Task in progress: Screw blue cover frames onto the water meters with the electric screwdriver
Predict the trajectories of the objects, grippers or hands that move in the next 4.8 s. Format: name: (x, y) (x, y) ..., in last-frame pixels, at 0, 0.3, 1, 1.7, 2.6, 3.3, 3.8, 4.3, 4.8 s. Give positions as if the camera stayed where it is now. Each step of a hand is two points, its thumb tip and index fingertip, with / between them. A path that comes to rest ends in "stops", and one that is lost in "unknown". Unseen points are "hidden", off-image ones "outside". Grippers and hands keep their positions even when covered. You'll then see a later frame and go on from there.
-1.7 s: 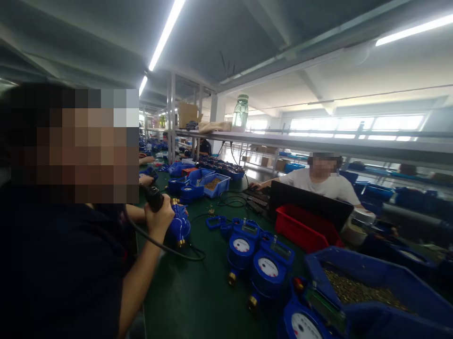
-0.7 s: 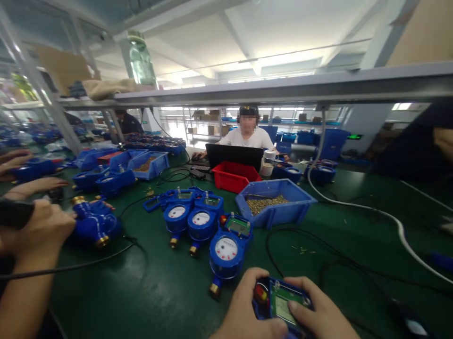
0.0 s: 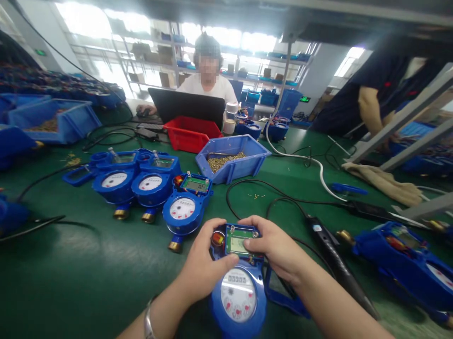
right hand: (244, 245)/(240, 226) (247, 245)/(238, 226) (286, 223)/(283, 231) (238, 239)/(235, 226) (242, 252)/(234, 226) (239, 251)/(232, 227) (245, 253)/(230, 226) (244, 254)/(229, 227) (242, 248)/(232, 225)

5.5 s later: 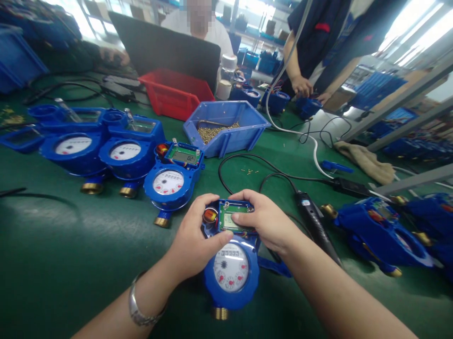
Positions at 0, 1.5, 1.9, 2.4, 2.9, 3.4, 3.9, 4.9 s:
blue water meter with brass fittings: (230, 255) (231, 241) (232, 237) (232, 246) (233, 261) (245, 273) stops
blue cover frame with clear window: (274, 265) (274, 265) (274, 265) (274, 265) (275, 252) (295, 262) (339, 322) (360, 324)
left hand: (229, 228)/(216, 198) (228, 235)/(217, 198) (226, 236)/(216, 198) (221, 233)/(219, 209) (235, 249)/(237, 229) (238, 245)/(236, 234) (324, 309)/(305, 249) outside/(342, 275)
right hand: (234, 218)/(231, 201) (240, 244)/(243, 230) (249, 245)/(244, 237) (306, 231)/(295, 219) (287, 243)/(280, 233) (320, 254)/(303, 242) (379, 327)/(367, 303) outside/(401, 317)

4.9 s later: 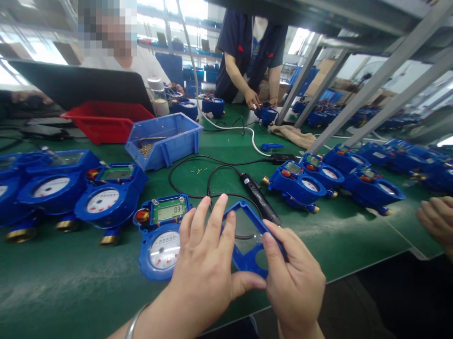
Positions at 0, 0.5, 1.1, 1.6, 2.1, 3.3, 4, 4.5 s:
blue water meter with brass fittings: (163, 237) (163, 237) (163, 237) (163, 237) (173, 244) (172, 240) stops
blue cover frame with clear window: (246, 240) (245, 238) (229, 233) (173, 230) (153, 205) (161, 210) stops
left hand: (264, 275)/(234, 214) (246, 270)/(226, 224) (240, 280)/(235, 261) (144, 249)/(153, 249) (155, 224)/(139, 204) (151, 214)/(154, 203) stops
right hand: (267, 234)/(260, 223) (266, 228)/(259, 218) (254, 227)/(247, 216) (180, 277)/(199, 205) (170, 215)/(151, 188) (171, 222)/(157, 194) (174, 184)/(169, 197) (171, 185)/(174, 198)

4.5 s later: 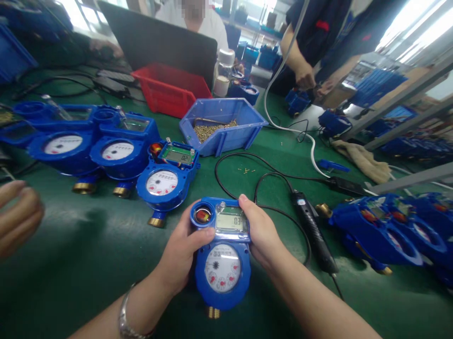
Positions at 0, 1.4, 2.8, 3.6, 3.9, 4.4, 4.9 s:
blue water meter with brass fittings: (222, 256) (228, 267) (220, 230) stops
blue cover frame with clear window: (222, 219) (219, 327) (201, 264) (197, 266) stops
small brass screw: hidden hidden (248, 169) (245, 203) (240, 222) hidden hidden
small brass screw: hidden hidden hidden hidden hidden (247, 176) (254, 237)
left hand: (216, 226)/(208, 204) (220, 270)/(231, 259) (211, 230)/(216, 224) (212, 230)/(215, 229) (214, 229)/(216, 232) (214, 229)/(220, 223) (212, 229)/(216, 227)
right hand: (237, 194)/(233, 207) outside/(254, 320) (246, 171)/(249, 168) (251, 202)/(251, 203) (244, 224)/(244, 228) (249, 176)/(249, 177) (251, 234)/(253, 236)

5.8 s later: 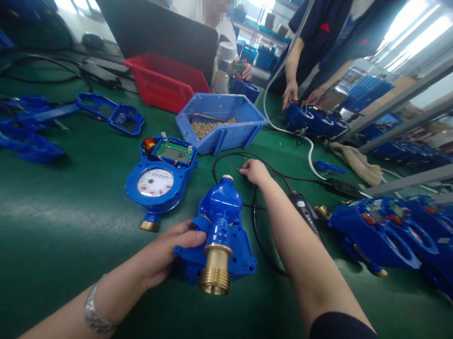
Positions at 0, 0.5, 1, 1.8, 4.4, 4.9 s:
blue water meter with brass fittings: (219, 234) (220, 232) (226, 234) (225, 236) (217, 247) (220, 248)
blue cover frame with clear window: (193, 275) (197, 280) (215, 284) (223, 285) (192, 288) (198, 293)
black electric screwdriver: (306, 215) (306, 215) (306, 215) (306, 215) (343, 228) (316, 191)
small brass screw: (239, 169) (268, 202) hidden hidden hidden hidden
left hand: (209, 233)/(215, 225) (212, 235)/(216, 226) (228, 242)/(225, 230) (232, 253)/(215, 234) (207, 243)/(212, 233) (212, 245)/(209, 228)
right hand: (238, 163)/(240, 167) (269, 193)/(266, 190) (240, 290)/(241, 296) (251, 286)/(252, 272) (366, 216)/(373, 176) (273, 199)/(283, 181)

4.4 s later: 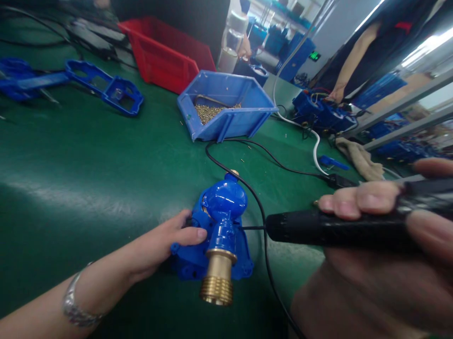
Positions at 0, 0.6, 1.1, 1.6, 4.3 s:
blue cover frame with clear window: (193, 274) (200, 279) (201, 281) (197, 282) (195, 286)
black electric screwdriver: (365, 224) (328, 183) (330, 188) hidden hidden
left hand: (210, 232)/(214, 221) (216, 233)/(211, 217) (217, 236)/(212, 217) (214, 236)/(212, 222) (216, 249)/(214, 219)
right hand: (408, 214)/(427, 168) (287, 190)/(299, 171) (287, 191)/(298, 174) unknown

